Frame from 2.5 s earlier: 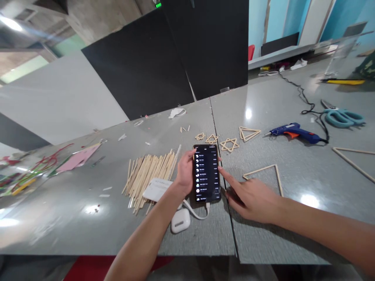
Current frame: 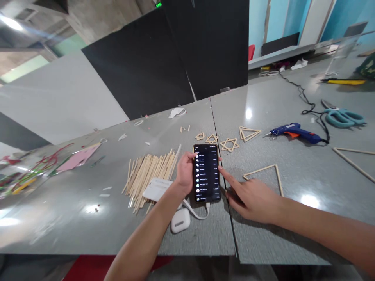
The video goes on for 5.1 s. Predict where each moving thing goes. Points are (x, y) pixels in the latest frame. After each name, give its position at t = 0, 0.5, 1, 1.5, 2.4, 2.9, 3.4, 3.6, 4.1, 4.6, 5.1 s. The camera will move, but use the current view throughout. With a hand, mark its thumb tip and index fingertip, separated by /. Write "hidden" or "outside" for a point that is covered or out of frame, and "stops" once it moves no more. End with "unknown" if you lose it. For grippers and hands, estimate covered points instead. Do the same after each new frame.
left hand: (197, 153)/(214, 150) (200, 155)/(217, 154) (200, 154)/(217, 157) (200, 155)/(217, 156) (199, 154)/(216, 152) (197, 154)/(216, 155) (195, 149)/(216, 153) (195, 149)/(216, 153) (195, 149)/(216, 153) (194, 148)/(216, 152) (193, 146)/(216, 153)

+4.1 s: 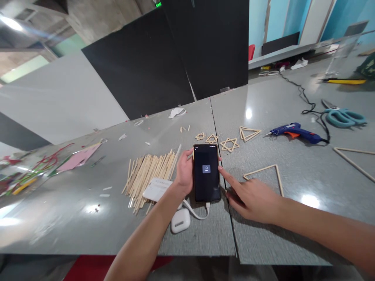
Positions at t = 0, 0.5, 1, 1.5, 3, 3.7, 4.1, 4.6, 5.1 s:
left hand: (195, 149)/(216, 153) (194, 147)/(216, 152) (193, 146)/(216, 153) (194, 146)/(216, 153) (207, 152)/(215, 157) (209, 154)/(216, 157) (203, 150)/(217, 156) (200, 149)/(213, 153) (199, 150)/(214, 153)
right hand: (228, 195)/(217, 168) (228, 195)/(218, 168) (228, 196)/(218, 168) (228, 196)/(218, 168) (229, 196)/(217, 169) (229, 195)/(217, 169) (229, 195)/(217, 169) (229, 197)/(212, 182) (229, 197)/(212, 179)

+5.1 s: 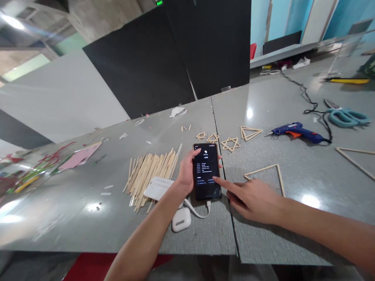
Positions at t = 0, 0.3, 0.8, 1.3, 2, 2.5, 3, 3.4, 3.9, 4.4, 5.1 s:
right hand: (230, 197)/(213, 179) (231, 196)/(214, 177) (231, 195)/(215, 173) (231, 195)/(216, 174) (231, 197)/(214, 178) (231, 196)/(216, 173) (230, 198)/(213, 183) (231, 196)/(216, 175) (229, 195)/(218, 172) stops

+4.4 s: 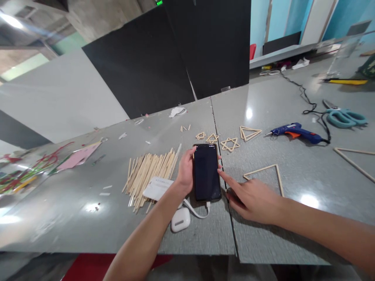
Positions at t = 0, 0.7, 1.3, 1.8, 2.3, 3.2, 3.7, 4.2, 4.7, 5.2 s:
left hand: (197, 146)/(218, 156) (199, 146)/(216, 153) (208, 154)/(218, 158) (207, 154)/(218, 158) (201, 149)/(214, 153) (196, 147)/(213, 151) (200, 151)/(215, 152) (200, 155)/(215, 153) (201, 154)/(217, 155) (198, 148)/(213, 152)
right hand: (228, 195)/(217, 171) (229, 196)/(216, 171) (230, 196)/(217, 170) (229, 196)/(217, 170) (230, 200)/(211, 183) (231, 201)/(213, 180) (231, 205)/(209, 192) (231, 202)/(213, 182) (230, 205)/(210, 191) (231, 204)/(210, 192)

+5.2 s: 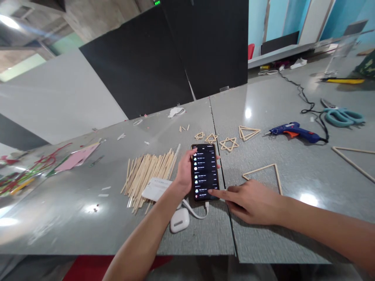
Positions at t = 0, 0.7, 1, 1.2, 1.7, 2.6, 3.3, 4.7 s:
left hand: (197, 148)/(212, 152) (200, 159)/(215, 153) (198, 152)/(215, 153) (197, 150)/(214, 153) (198, 151)/(216, 153) (195, 151)/(212, 150) stops
right hand: (230, 204)/(209, 192) (230, 199)/(214, 177) (230, 204)/(209, 189) (231, 205)/(210, 194) (229, 197)/(214, 174) (232, 211)/(209, 205) (231, 201)/(213, 181) (230, 205)/(210, 192)

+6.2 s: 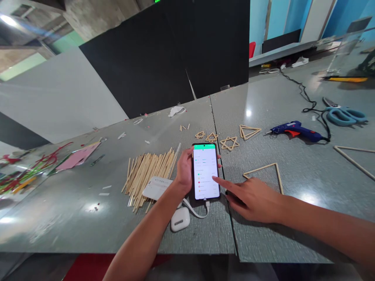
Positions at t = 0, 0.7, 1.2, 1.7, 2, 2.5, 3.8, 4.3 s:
left hand: (197, 147)/(212, 151) (196, 146)/(215, 152) (195, 146)/(215, 151) (195, 146)/(214, 151) (196, 146)/(215, 151) (195, 147)/(213, 150) (212, 159)/(216, 153) (196, 144)/(214, 148)
right hand: (230, 198)/(212, 179) (229, 196)/(215, 171) (231, 202)/(209, 186) (232, 205)/(210, 197) (232, 205)/(210, 198) (231, 205)/(211, 197) (232, 206)/(210, 196) (231, 203)/(210, 186)

